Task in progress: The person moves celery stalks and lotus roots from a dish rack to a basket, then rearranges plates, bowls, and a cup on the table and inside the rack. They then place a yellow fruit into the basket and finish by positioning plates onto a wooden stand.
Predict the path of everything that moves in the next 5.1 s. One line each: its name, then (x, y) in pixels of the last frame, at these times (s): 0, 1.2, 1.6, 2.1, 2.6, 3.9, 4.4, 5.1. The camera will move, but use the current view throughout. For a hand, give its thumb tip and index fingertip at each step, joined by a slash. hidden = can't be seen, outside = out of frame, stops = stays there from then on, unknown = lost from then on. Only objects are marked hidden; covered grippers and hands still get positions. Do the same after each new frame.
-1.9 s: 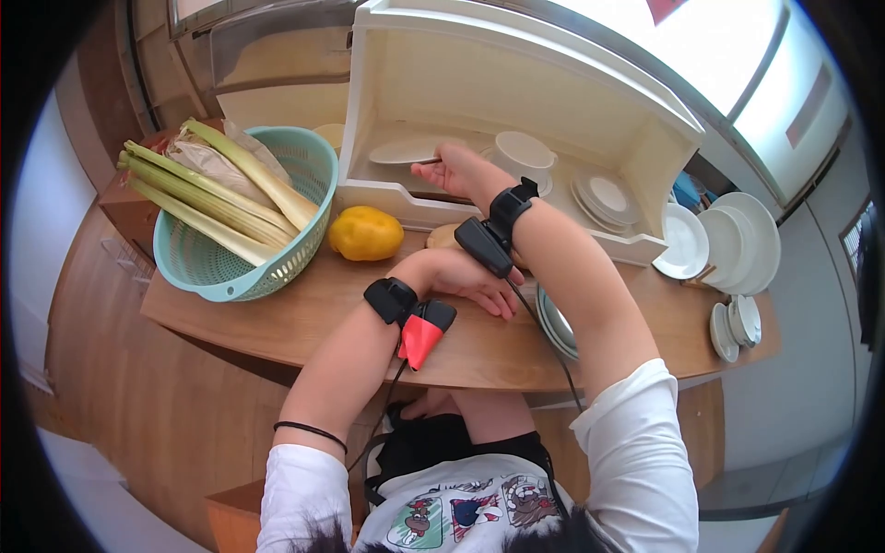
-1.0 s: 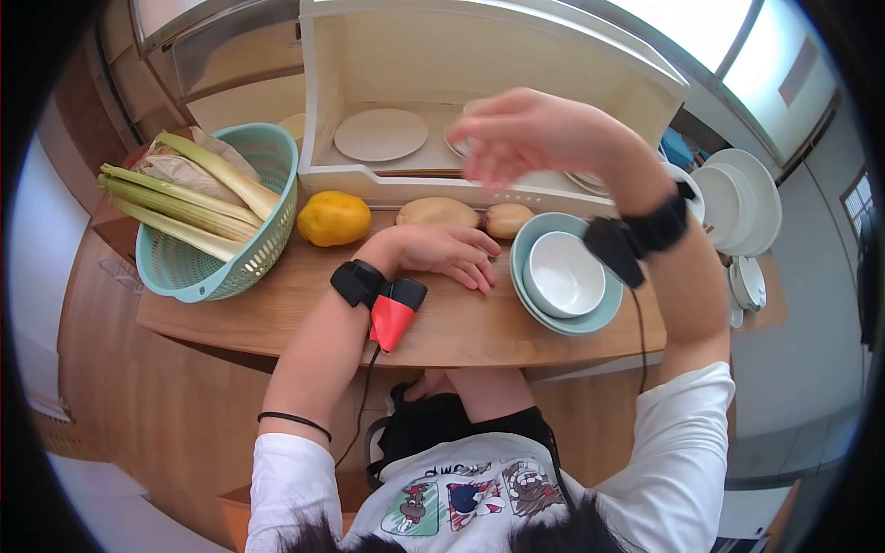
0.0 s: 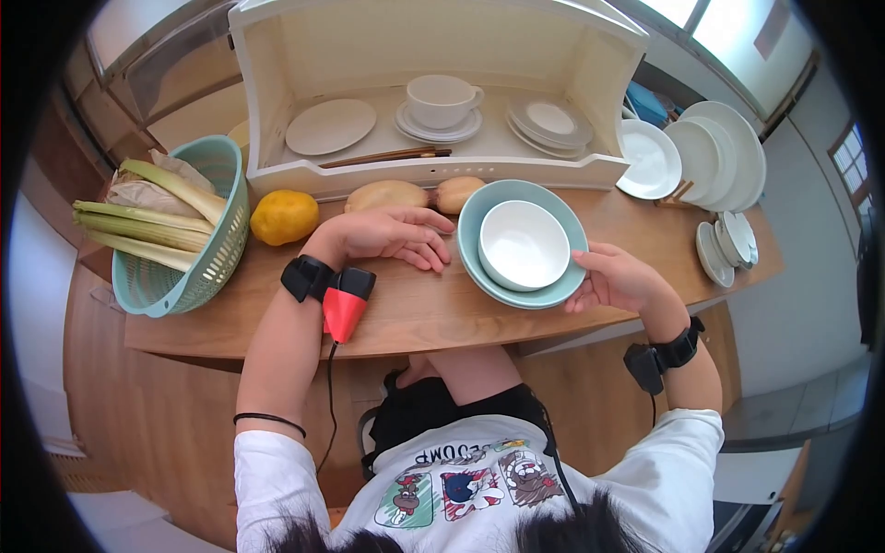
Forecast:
round white bowl: (524, 245) (527, 236) (626, 189) (629, 224) hidden (627, 221) stops
stack of teal bowls: (521, 245) (521, 245) (521, 245) (521, 245) (521, 245) (522, 244) (522, 238) (355, 98)
right hand: (574, 251)/(557, 258) (559, 225)/(567, 234) (650, 205)/(645, 216) (657, 237)/(657, 245) unknown

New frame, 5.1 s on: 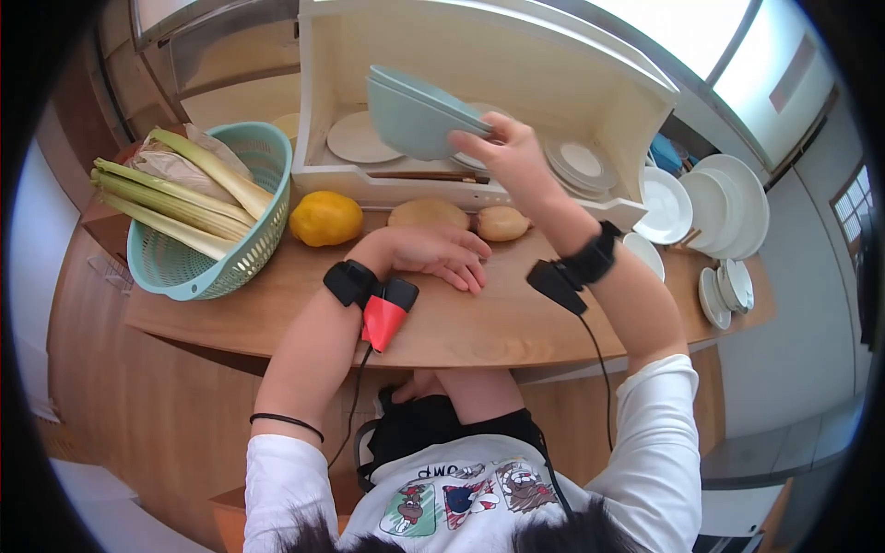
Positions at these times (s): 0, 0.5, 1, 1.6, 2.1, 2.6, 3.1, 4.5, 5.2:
stack of teal bowls: (423, 115) (377, 116) (372, 118) (373, 119) stops
flared white bowl: (734, 285) (734, 285) (734, 285) (734, 285) (734, 285) (734, 285) (736, 286) (688, 271) (669, 258)
right hand: (453, 141)/(462, 137) (380, 132)/(406, 119) (374, 136)/(400, 122) (378, 146)/(404, 129) (397, 142)/(422, 113) (702, 243)/(724, 222) (726, 296)/(740, 299) (669, 291)/(681, 294) (672, 283)/(686, 275)

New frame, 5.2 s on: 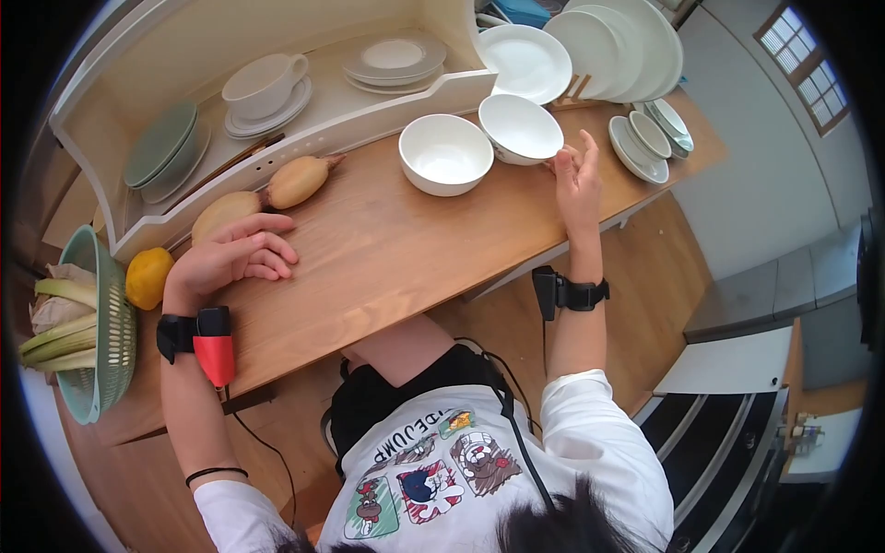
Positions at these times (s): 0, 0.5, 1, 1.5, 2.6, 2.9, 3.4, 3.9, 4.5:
stack of small cream bowls: (649, 135) (649, 135) (649, 135) (646, 132) (378, 29) (371, 34) (385, 31) stops
shallow white dish: (636, 152) (636, 152) (636, 152) (636, 152) (636, 152) (636, 152) (636, 152) (638, 149) (595, 138)
right hand: (554, 151)/(578, 133) (585, 155)/(580, 153) (645, 150)/(662, 142) (638, 148)/(656, 148) (397, 44)/(418, 30) (391, 50)/(410, 38) (411, 44)/(434, 15) (657, 158)/(676, 163) (618, 165)/(644, 155)

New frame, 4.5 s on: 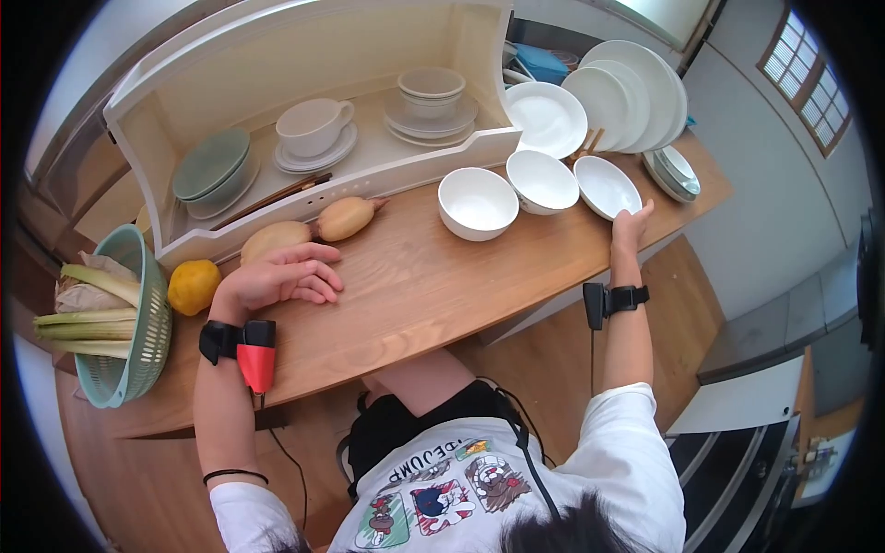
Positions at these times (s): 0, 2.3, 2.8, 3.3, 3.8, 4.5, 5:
shallow white dish: (607, 188) (560, 190) stops
right hand: (628, 212)/(652, 202) (599, 189)/(601, 182) (620, 198)/(603, 214) (609, 200)/(595, 215) (460, 291)/(459, 284) (426, 274)/(421, 265) (597, 195)/(604, 203)

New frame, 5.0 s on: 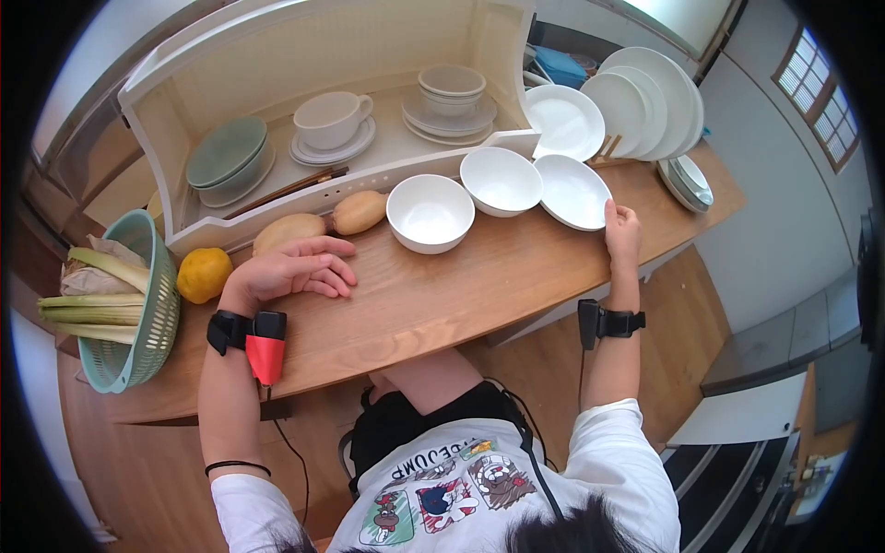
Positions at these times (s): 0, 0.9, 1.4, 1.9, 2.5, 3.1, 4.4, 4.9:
stack of small cream bowls: (451, 90) (451, 90) (451, 90) (451, 90) (451, 90) (447, 90) (380, 291) (374, 284)
shallow white dish: (574, 192) (596, 187) (502, 211) (594, 198) (569, 198) stops
right hand: (613, 201)/(618, 209) (626, 215)/(618, 216) (581, 214)/(566, 200) (634, 224)/(627, 223) (637, 180)/(655, 174) (455, 102)/(463, 73) (422, 329)/(416, 304) (518, 241)/(540, 193)

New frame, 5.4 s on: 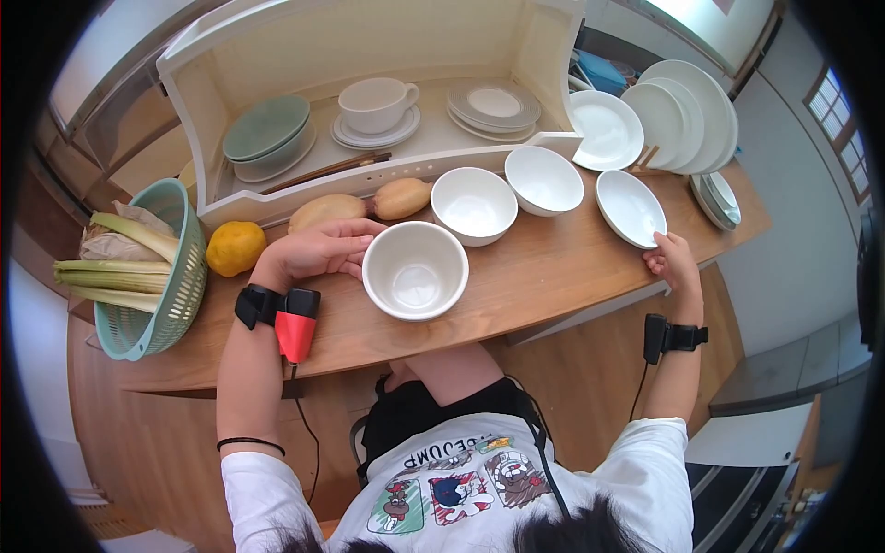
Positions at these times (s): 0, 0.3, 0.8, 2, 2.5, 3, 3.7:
stack of small cream bowls: (415, 270) (415, 270) (415, 270) (415, 270) (415, 270) (414, 271) (444, 187)
shallow white dish: (631, 209) (653, 181) (519, 88) (488, 91) stops
left hand: (372, 235)/(393, 235) (373, 234)/(394, 235) (372, 238)/(394, 237) (304, 167)/(321, 143) (283, 161)/(275, 179) (264, 163)/(267, 183) (261, 164)/(267, 182)
right hand: (654, 230)/(649, 238) (672, 216)/(664, 215) (555, 105)/(547, 108) (570, 115)/(563, 118) (475, 277)/(474, 234) (447, 317)/(451, 283) (475, 242)/(488, 210)

